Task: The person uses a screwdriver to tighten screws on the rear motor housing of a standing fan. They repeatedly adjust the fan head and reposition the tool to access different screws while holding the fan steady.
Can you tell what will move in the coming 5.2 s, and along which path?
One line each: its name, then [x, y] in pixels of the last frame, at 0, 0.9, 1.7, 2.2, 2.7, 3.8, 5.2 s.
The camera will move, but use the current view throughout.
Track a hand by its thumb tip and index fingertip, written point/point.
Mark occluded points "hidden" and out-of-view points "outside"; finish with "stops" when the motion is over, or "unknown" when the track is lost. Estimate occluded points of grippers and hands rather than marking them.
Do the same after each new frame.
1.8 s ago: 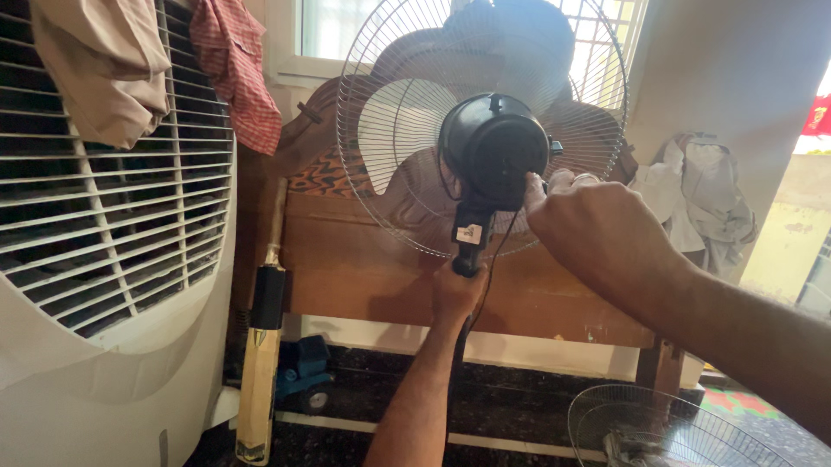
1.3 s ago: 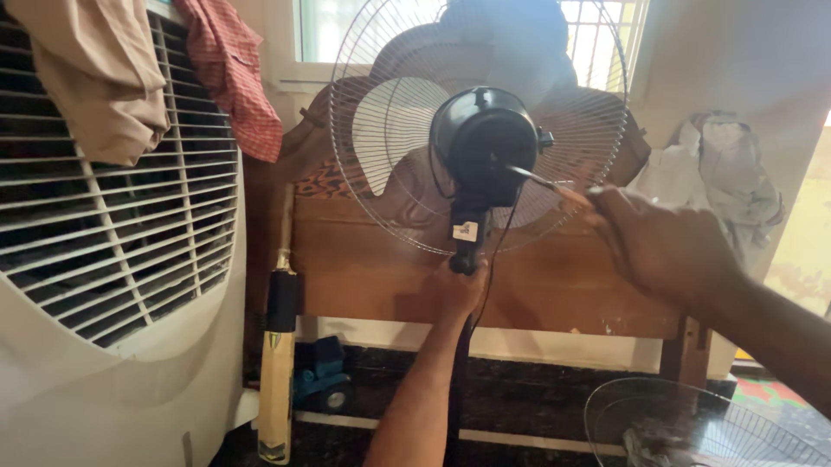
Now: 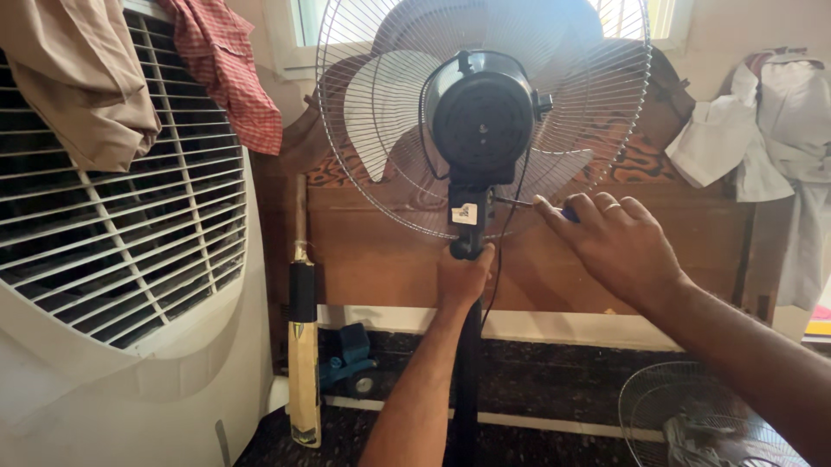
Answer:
right hand: [578, 231]/[541, 196] [582, 241]/[542, 204] [561, 205]/[583, 199] [556, 211]/[583, 202] [561, 202]/[585, 198] [548, 211]/[568, 205] [539, 217]/[575, 222]

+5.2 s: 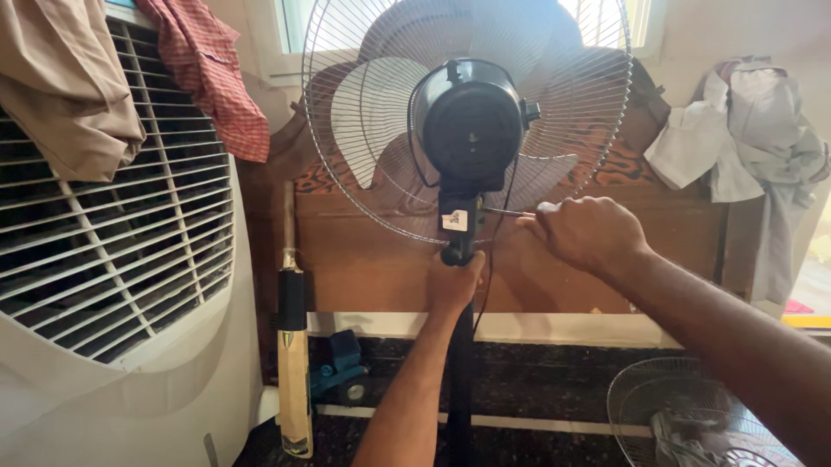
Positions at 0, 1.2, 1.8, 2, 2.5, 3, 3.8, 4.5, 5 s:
blue-handled screwdriver: [534, 215] [539, 220] [545, 224] [520, 220] [501, 211] [491, 219] [488, 219] [486, 220] [494, 235]
black standing fan: [470, 130] [468, 126] [437, 123] [424, 122] [426, 126] [427, 133] stops
left hand: [482, 251]/[478, 264] [482, 248]/[476, 255] [458, 247]/[454, 254] [454, 250]/[449, 254] [449, 249]/[446, 261] [450, 252]/[446, 255] [454, 252]/[453, 263] [452, 252]/[448, 260] [458, 273]/[443, 260]
right hand: [527, 222]/[562, 227] [535, 227]/[557, 225] [547, 238]/[565, 224] [537, 237]/[529, 214] [520, 232]/[500, 207] [518, 238]/[487, 211] [494, 226]/[519, 229] [488, 227]/[519, 229] [502, 243]/[513, 245]

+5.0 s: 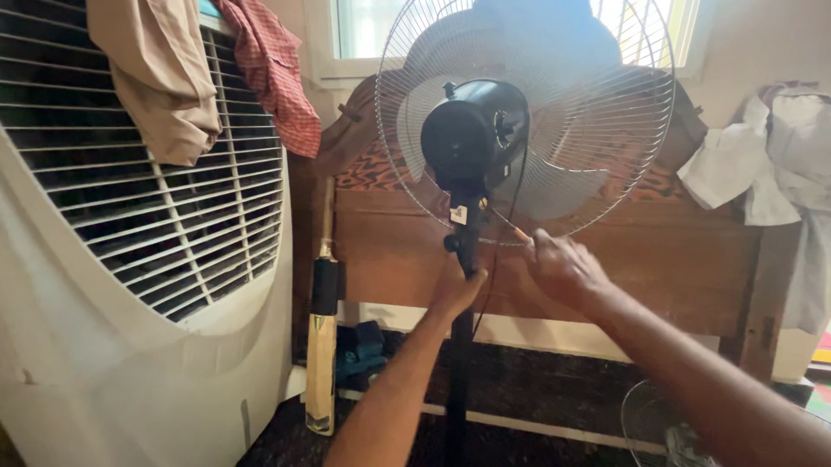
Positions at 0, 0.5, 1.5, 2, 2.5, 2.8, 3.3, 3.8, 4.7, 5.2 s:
blue-handled screwdriver: [522, 236] [490, 269] [410, 168] [411, 139] [419, 142] [408, 143] [433, 144] [431, 143] [441, 142] [442, 149]
black standing fan: [473, 137] [480, 138] [479, 135] [484, 131] [490, 129] [487, 130] [478, 133] [477, 133] [481, 133] [474, 132]
left hand: [484, 270]/[470, 257] [472, 297]/[477, 279] [415, 151]/[398, 143] [409, 150]/[394, 136] [426, 156]/[413, 147] [415, 146]/[406, 125] [437, 156]/[417, 142] [422, 159]/[409, 150] [441, 159]/[431, 138] [445, 164]/[425, 146]
right hand: [529, 245]/[540, 247] [475, 278]/[476, 280] [452, 253]/[455, 253] [452, 255]/[455, 253] [455, 255]/[462, 247] [453, 254]/[458, 255] [451, 252]/[453, 255] [449, 250]/[452, 254] [452, 251]/[457, 249] [453, 247]/[470, 232]

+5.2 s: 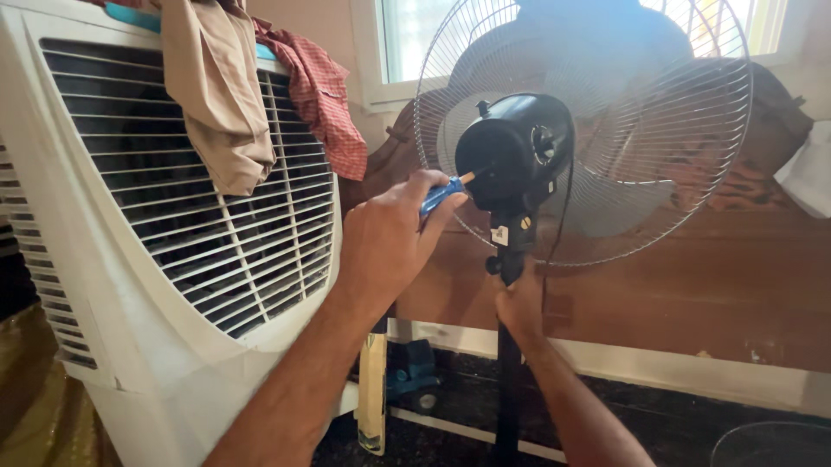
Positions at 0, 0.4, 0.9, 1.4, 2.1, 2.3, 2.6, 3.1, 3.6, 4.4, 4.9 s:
blue-handled screwdriver: [458, 183] [453, 178] [455, 175] [451, 184] [445, 180] [442, 181] [448, 175] [460, 182] [460, 187] [469, 196] [460, 179]
left hand: [460, 198]/[442, 181] [455, 183]/[425, 189] [458, 180]/[451, 178] [451, 194]/[438, 174] [441, 194]/[421, 174] [436, 191]/[419, 171] [445, 187]/[425, 172] [474, 195]/[454, 184] [456, 212]/[451, 200] [465, 225]/[454, 203] [453, 203]/[441, 186]

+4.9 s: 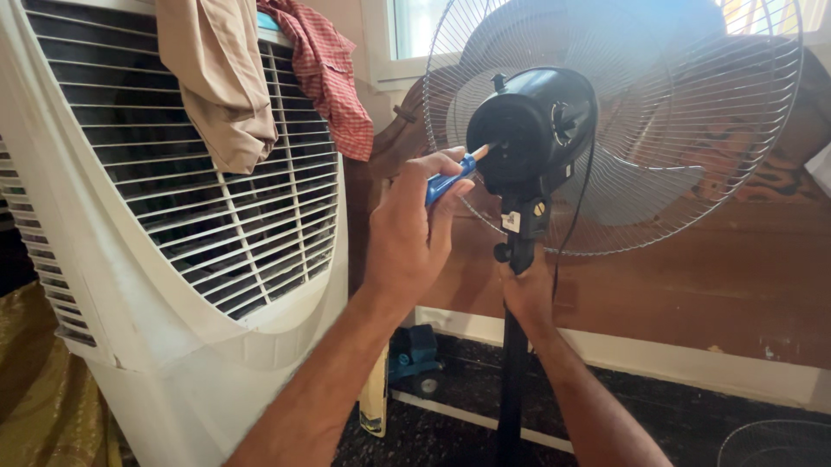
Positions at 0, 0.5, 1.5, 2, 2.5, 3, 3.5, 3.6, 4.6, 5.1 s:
blue-handled screwdriver: [473, 160] [468, 141] [461, 178] [466, 169] [465, 170] [455, 169] [461, 170] [462, 169] [459, 167] [470, 161]
left hand: [465, 186]/[451, 167] [465, 173]/[459, 162] [459, 206]/[446, 191] [465, 196]/[456, 183] [463, 196]/[453, 185] [449, 192]/[435, 181] [456, 194]/[444, 181] [457, 193]/[445, 181] [454, 187]/[442, 178] [473, 177]/[456, 168]

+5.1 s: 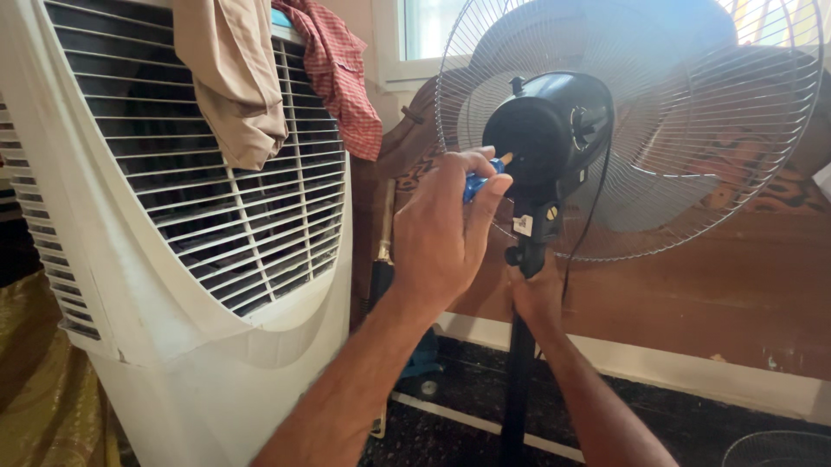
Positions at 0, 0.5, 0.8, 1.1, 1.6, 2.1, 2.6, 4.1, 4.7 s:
blue-handled screwdriver: [500, 163] [495, 161] [508, 159] [509, 158] [514, 157] [501, 162] [500, 162] [518, 176] [464, 237]
left hand: [503, 181]/[485, 171] [476, 161]/[472, 110] [442, 130]/[473, 187] [444, 134]/[468, 189] [454, 137]/[477, 192] [422, 138]/[446, 189] [423, 140]/[444, 192] [499, 144]/[508, 197] [567, 264]/[526, 269]
right hand: [509, 260]/[525, 254] [511, 262]/[526, 252] [511, 261]/[526, 253] [512, 257]/[527, 253] [511, 258]/[527, 255] [512, 259]/[529, 251] [513, 261]/[529, 254] [513, 258]/[528, 255] [533, 259]/[523, 261]

